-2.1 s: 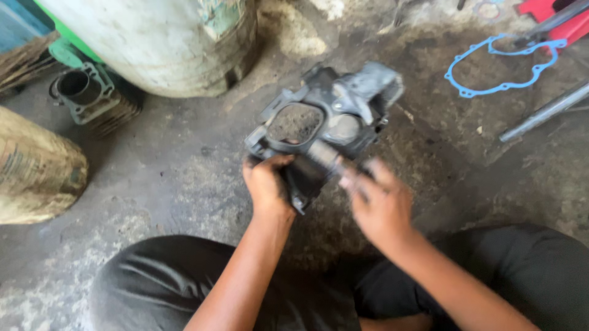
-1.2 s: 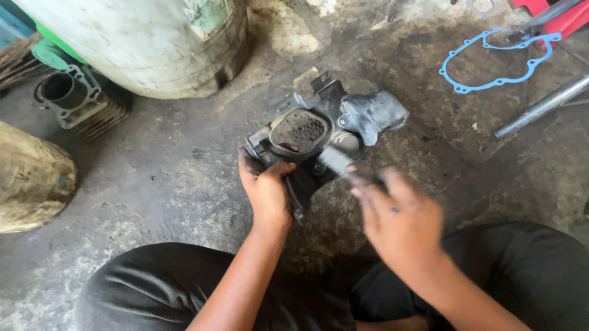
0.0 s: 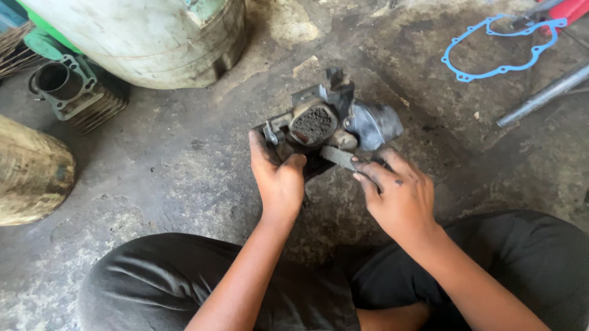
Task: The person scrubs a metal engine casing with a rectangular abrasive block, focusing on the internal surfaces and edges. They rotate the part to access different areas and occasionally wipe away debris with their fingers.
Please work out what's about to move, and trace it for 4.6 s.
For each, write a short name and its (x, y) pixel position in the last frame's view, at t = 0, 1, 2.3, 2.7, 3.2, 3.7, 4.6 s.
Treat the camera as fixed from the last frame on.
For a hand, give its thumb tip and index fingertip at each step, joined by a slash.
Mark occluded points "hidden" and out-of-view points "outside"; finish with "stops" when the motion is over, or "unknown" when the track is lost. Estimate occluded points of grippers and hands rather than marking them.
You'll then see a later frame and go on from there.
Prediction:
black engine casing cover: (328, 129) (326, 124) (329, 137) (337, 139) (338, 139) (341, 138) (323, 140)
flat metal scraper blade: (346, 161) (354, 154) (353, 157) (357, 154) (360, 148) (360, 147) (366, 161)
left hand: (297, 155)/(263, 121) (294, 152)/(267, 121) (306, 169)/(298, 146) (318, 174)/(320, 145) (320, 171)/(316, 148) (334, 175)/(317, 153) (300, 163)/(298, 140)
right hand: (358, 175)/(363, 169) (365, 172)/(371, 166) (355, 183)/(361, 158) (360, 179)/(363, 173) (367, 170)/(369, 163) (362, 160)/(361, 161) (364, 170)/(388, 192)

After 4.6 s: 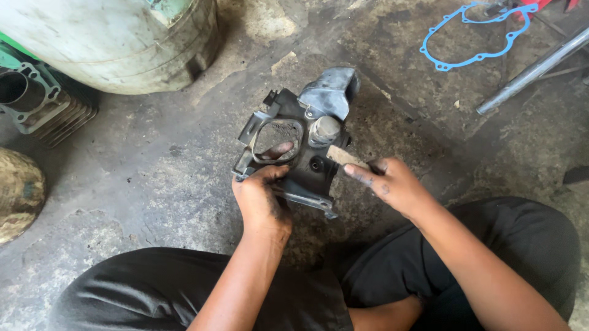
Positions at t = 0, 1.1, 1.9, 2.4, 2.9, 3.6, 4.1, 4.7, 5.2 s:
black engine casing cover: (304, 143) (308, 134) (297, 135) (291, 135) (297, 136) (293, 139) (295, 142) (298, 163) (256, 167)
flat metal scraper blade: (350, 160) (353, 148) (336, 147) (357, 136) (347, 141) (390, 115) (347, 141) (373, 124) (406, 109)
left hand: (282, 168)/(278, 144) (291, 170)/(282, 149) (275, 166)/(267, 145) (264, 164)/(268, 148) (268, 165)/(272, 150) (266, 167)/(271, 154) (269, 169)/(272, 155) (265, 164)/(272, 157) (220, 183)/(224, 166)
right hand: (348, 170)/(374, 191) (347, 157)/(374, 177) (329, 157)/(350, 176) (357, 151)/(364, 154) (353, 155)/(352, 169) (392, 136)/(382, 147) (354, 155)/(359, 167) (385, 135)/(386, 144) (397, 129)/(389, 141)

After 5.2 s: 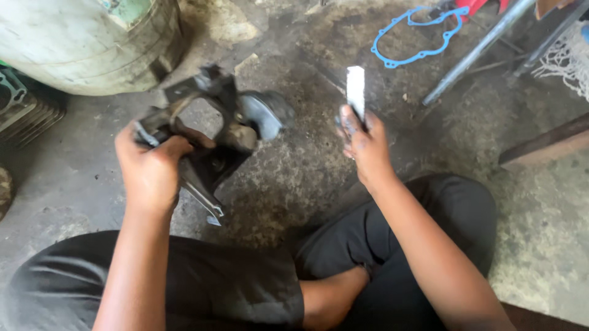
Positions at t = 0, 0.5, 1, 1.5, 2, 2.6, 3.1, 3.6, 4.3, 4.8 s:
black engine casing cover: (216, 133) (293, 135) (337, 105) (339, 111) (311, 130) (303, 124) (287, 130) (291, 137) (287, 134) (290, 129)
flat metal scraper blade: (356, 94) (338, 124) (399, 106) (402, 108) (362, 124) (354, 104) (343, 110) (300, 160) (280, 172) (286, 165)
left hand: (185, 145)/(188, 131) (262, 170)/(264, 150) (287, 178)/(288, 121) (258, 162)/(252, 94) (202, 104)/(215, 61) (282, 172)/(278, 151) (263, 166)/(263, 154) (272, 160)/(268, 151) (273, 147)/(268, 146) (273, 143)/(268, 142)
right hand: (348, 111)/(344, 123) (324, 142)/(329, 136) (367, 112)/(373, 108) (371, 119)/(379, 113) (336, 140)/(346, 135) (329, 127)/(362, 107) (339, 124)/(353, 107) (325, 175)/(319, 161) (282, 183)/(292, 184) (290, 180)/(299, 175)

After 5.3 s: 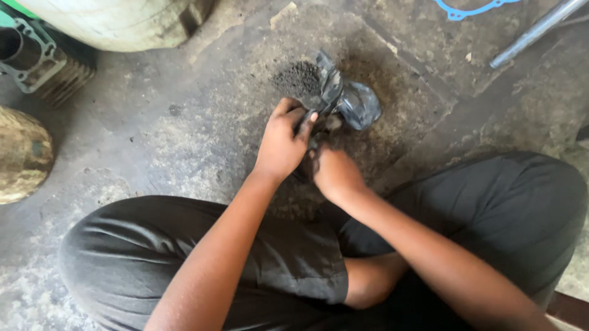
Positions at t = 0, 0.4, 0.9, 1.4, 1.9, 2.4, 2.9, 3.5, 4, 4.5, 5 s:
black engine casing cover: (329, 101) (329, 105) (325, 108) (328, 104) (328, 108) (326, 110) (326, 113) (326, 103) (323, 110) (299, 82) (307, 74)
flat metal scraper blade: (314, 147) (307, 154) (306, 162) (310, 162) (314, 162) (319, 163) hidden hidden hidden (476, 78) (384, 102)
left hand: (313, 118)/(307, 118) (311, 119)/(304, 118) (306, 122)/(301, 121) (309, 123)/(306, 117) (312, 129)/(309, 121) (312, 130)/(307, 124) (311, 133)/(306, 128) (309, 128)/(304, 122) (305, 131)/(298, 126) (250, 84)/(259, 89) (237, 78)/(262, 87)
right hand: (314, 157)/(317, 148) (306, 160)/(305, 166) (304, 165)/(300, 170) (319, 163)/(323, 161) (330, 160)/(330, 154) (322, 171)/(328, 172) (327, 150)/(335, 151) (329, 155)/(336, 157) (329, 148)/(336, 153) (469, 85)/(462, 92) (388, 108)/(384, 121)

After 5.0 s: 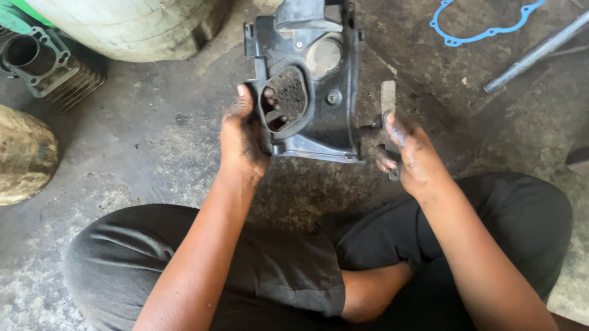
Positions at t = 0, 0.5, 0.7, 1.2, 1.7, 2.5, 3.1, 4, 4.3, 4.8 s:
black engine casing cover: (311, 83) (340, 82) (349, 78) (352, 87) (342, 91) (358, 81) (321, 114) (307, 104) stops
flat metal scraper blade: (389, 112) (381, 131) (381, 133) hidden hidden hidden (371, 156) (360, 155) (366, 151) (359, 158)
left hand: (239, 85)/(265, 95) (263, 86)/(287, 98) (272, 86)/(291, 102) (278, 88)/(290, 96) (297, 100)/(297, 98) (285, 100)/(313, 96) (224, 65)/(271, 78) (243, 119)/(247, 60) (248, 128)/(255, 59) (252, 130)/(262, 68)
right hand: (393, 118)/(388, 131) (364, 145)/(359, 126) (363, 145)/(364, 131) (373, 139)/(367, 127) (363, 142)/(350, 127) (371, 130)/(368, 114) (395, 139)/(387, 126) (383, 137)/(367, 117) (383, 146)/(361, 116) (383, 147)/(349, 119)

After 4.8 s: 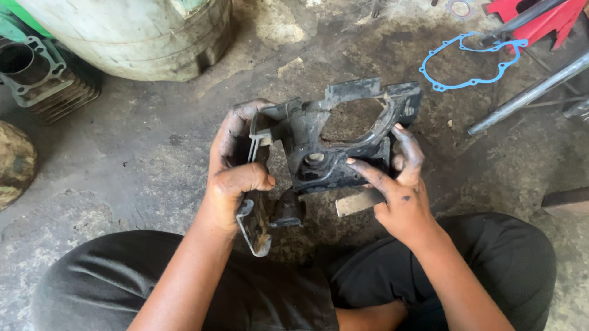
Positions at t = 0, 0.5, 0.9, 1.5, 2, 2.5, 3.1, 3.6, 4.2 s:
black engine casing cover: (315, 152) (286, 138) (301, 143) (320, 142) (327, 142) (335, 141) (332, 150) (335, 146) (346, 127)
flat metal scraper blade: (360, 202) (389, 175) (392, 170) (350, 134) (343, 144) (349, 144) (357, 144) (352, 147) (347, 142)
left hand: (260, 178)/(275, 112) (233, 162)/(232, 100) (237, 172)/(242, 104) (285, 182)/(286, 120) (313, 192)/(304, 133) (352, 208)/(329, 151) (308, 188)/(305, 138) (307, 188)/(302, 130) (313, 183)/(309, 128)
right hand: (384, 192)/(353, 163) (393, 186)/(407, 182) (376, 173)/(393, 158) (348, 175)/(347, 156) (346, 188)/(341, 155) (326, 201)/(335, 161) (363, 157)/(374, 146) (349, 167)/(353, 161) (353, 146)/(348, 163)

